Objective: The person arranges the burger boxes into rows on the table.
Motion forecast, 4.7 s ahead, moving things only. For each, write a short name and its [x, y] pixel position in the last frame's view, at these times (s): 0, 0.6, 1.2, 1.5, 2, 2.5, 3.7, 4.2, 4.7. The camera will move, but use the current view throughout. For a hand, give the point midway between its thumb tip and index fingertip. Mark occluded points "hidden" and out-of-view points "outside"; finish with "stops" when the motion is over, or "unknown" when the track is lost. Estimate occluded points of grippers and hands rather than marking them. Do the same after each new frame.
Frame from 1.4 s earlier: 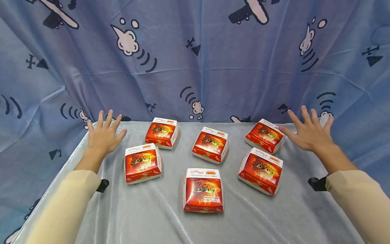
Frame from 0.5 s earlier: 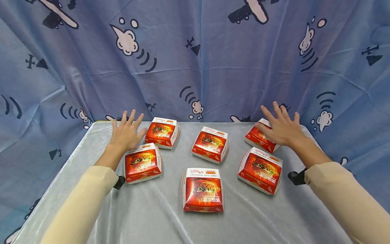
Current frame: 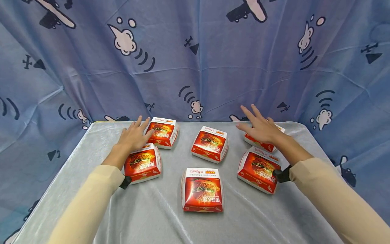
red and white burger box: [161, 133] [161, 133] [162, 133] [163, 133] [167, 133] [171, 133] stops
left hand: [159, 124] [160, 125] [161, 125] [162, 126] [166, 127] [170, 128] [172, 129] stops
right hand: [245, 115] [225, 114] [207, 115] [200, 118] [193, 121] [189, 126] [189, 139] [189, 135] [182, 139]

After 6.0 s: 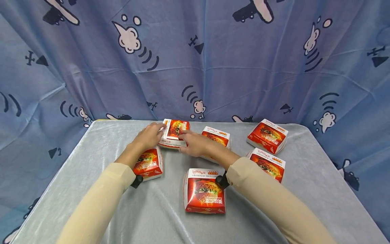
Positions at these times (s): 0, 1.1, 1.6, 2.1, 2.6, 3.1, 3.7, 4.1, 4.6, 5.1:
left hand: [172, 129] [175, 131] [175, 132] [172, 129] [171, 130] [172, 130] [172, 130] [171, 130] [164, 130] [151, 141]
right hand: [185, 142] [189, 139] [190, 135] [185, 140] [187, 139] [186, 139] [188, 138] [188, 138] [187, 136] [188, 144]

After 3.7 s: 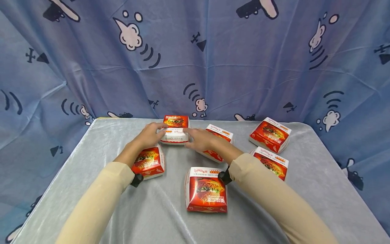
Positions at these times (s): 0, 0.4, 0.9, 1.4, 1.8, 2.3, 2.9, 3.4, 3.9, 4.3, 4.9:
red and white burger box: [147, 161] [147, 161] [147, 161] [147, 161] [146, 161] [149, 163] [161, 166] [166, 166] stops
left hand: [174, 128] [173, 128] [165, 128] [152, 140] [149, 147] [153, 150] [165, 152] [171, 152] [173, 152] [175, 150] [177, 152]
right hand: [190, 137] [190, 136] [189, 135] [190, 143] [190, 147] [189, 152] [186, 157] [184, 161] [186, 159] [187, 157] [187, 155]

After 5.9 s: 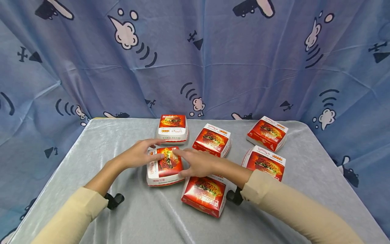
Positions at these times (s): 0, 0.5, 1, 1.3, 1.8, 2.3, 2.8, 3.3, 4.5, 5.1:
left hand: [172, 149] [172, 151] [171, 150] [169, 148] [168, 151] [166, 151] [166, 152] [165, 152] [191, 160] [209, 187]
right hand: [182, 162] [184, 158] [181, 160] [180, 161] [180, 158] [183, 157] [185, 156] [185, 156] [205, 160] [218, 168]

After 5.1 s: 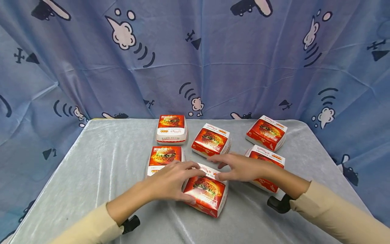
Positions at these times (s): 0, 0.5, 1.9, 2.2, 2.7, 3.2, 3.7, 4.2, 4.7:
red and white burger box: [205, 191] [208, 186] [211, 176] [212, 175] [212, 173] [211, 171] stops
left hand: [208, 187] [208, 180] [210, 173] [210, 171] [213, 172] [213, 176] [207, 172] [211, 167] [210, 168]
right hand: [217, 168] [219, 167] [218, 156] [216, 155] [219, 156] [219, 153] [220, 158] stops

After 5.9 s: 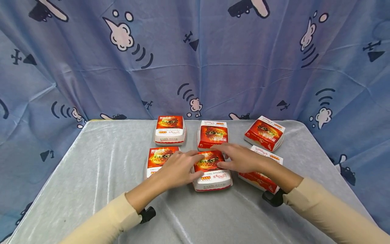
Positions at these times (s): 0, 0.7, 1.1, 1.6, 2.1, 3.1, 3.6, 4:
left hand: [211, 164] [208, 161] [209, 161] [209, 162] [209, 159] [216, 143] [214, 142] [214, 140]
right hand: [220, 157] [220, 156] [220, 155] [220, 155] [221, 153] [226, 132] stops

